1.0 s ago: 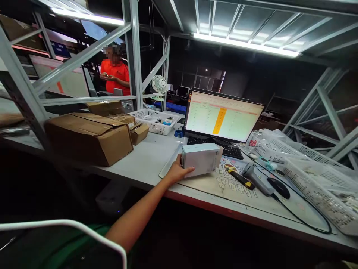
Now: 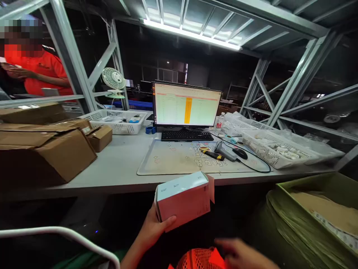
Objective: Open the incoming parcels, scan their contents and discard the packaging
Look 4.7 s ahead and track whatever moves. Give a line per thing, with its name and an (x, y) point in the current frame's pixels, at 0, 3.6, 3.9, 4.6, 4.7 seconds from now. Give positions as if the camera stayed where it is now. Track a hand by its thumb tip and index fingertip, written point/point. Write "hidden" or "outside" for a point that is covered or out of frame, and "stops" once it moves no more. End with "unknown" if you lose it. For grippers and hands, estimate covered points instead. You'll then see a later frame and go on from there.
taped brown parcel with pink label: hidden (55, 236) (160, 152) (181, 147) (181, 146)
grey barcode scanner: (225, 152) (225, 152) (225, 152) (217, 148) (214, 153)
left hand: (174, 214)/(168, 195) outside (152, 157)/(140, 151) (178, 157)/(164, 149) (178, 157)/(163, 149)

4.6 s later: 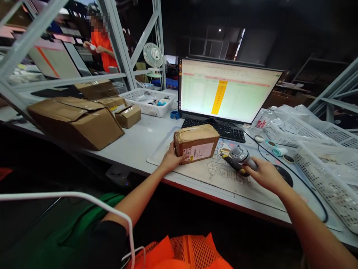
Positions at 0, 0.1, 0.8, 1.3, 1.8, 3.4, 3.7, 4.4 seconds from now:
taped brown parcel with pink label: (196, 143) (196, 143) (191, 145) (189, 147) (185, 145) (190, 151) (192, 147) (187, 145)
grey barcode scanner: (244, 158) (233, 166) (245, 161) (255, 164) hidden (257, 166) stops
black and yellow utility knife: (232, 162) (232, 162) (232, 162) (232, 162) (232, 162) (224, 152) (230, 166) (205, 145)
left hand: (188, 155)/(177, 141) (188, 155)/(177, 141) (181, 156)/(174, 140) (177, 156)/(171, 140) (177, 155)/(170, 143) (178, 163)/(172, 145) (178, 159)/(168, 140) (184, 155)/(186, 134)
right hand: (244, 167)/(246, 166) (238, 176)/(236, 171) (246, 169)/(247, 166) (250, 160)/(255, 160) (228, 138)/(231, 136) (218, 143)/(224, 156) (221, 152)/(225, 164) (208, 150)/(206, 135)

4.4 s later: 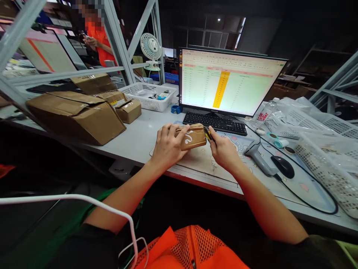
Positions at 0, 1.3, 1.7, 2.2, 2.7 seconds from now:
taped brown parcel with pink label: (190, 137) (175, 136) (175, 136) (193, 141) (192, 140)
black and yellow utility knife: (209, 136) (205, 129) (227, 146) (240, 152) (240, 152)
left hand: (187, 147)/(189, 126) (168, 146)/(159, 123) (158, 144)/(152, 129) (187, 129)/(184, 123) (186, 116)/(183, 125)
right hand: (211, 142)/(209, 127) (208, 133)/(194, 124) (227, 149)/(224, 143) (193, 135)/(196, 131) (194, 134)/(197, 136)

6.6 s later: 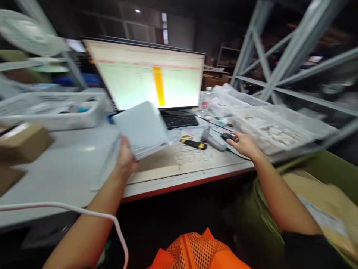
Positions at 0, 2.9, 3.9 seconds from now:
right hand: (227, 140)/(228, 134) (224, 141)/(224, 136) (222, 142)/(221, 137)

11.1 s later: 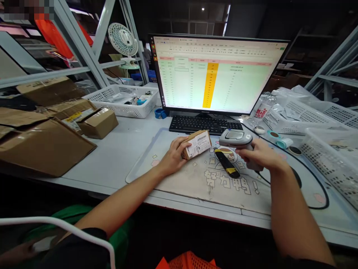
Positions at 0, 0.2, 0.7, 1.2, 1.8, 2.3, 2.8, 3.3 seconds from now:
small brown parcel with white label: (196, 144) (197, 144) (195, 150) (198, 152) (199, 152) (200, 152) (198, 150) (198, 155)
grey barcode scanner: (239, 142) (234, 148) (238, 146) (238, 150) (239, 151) (239, 151) (250, 151) (244, 154)
left hand: (186, 156)/(192, 145) (186, 157)/(192, 146) (189, 160)/(185, 143) (189, 165)/(191, 149) (189, 163)/(195, 152) (189, 163)/(194, 153) (190, 162)/(191, 145) (192, 166)/(194, 149)
right hand: (236, 152)/(237, 153) (228, 157)/(227, 154) (237, 154)/(238, 153) (232, 160)/(227, 151) (233, 162)/(233, 161) (234, 162)/(233, 160) (242, 163)/(248, 165) (237, 167)/(240, 167)

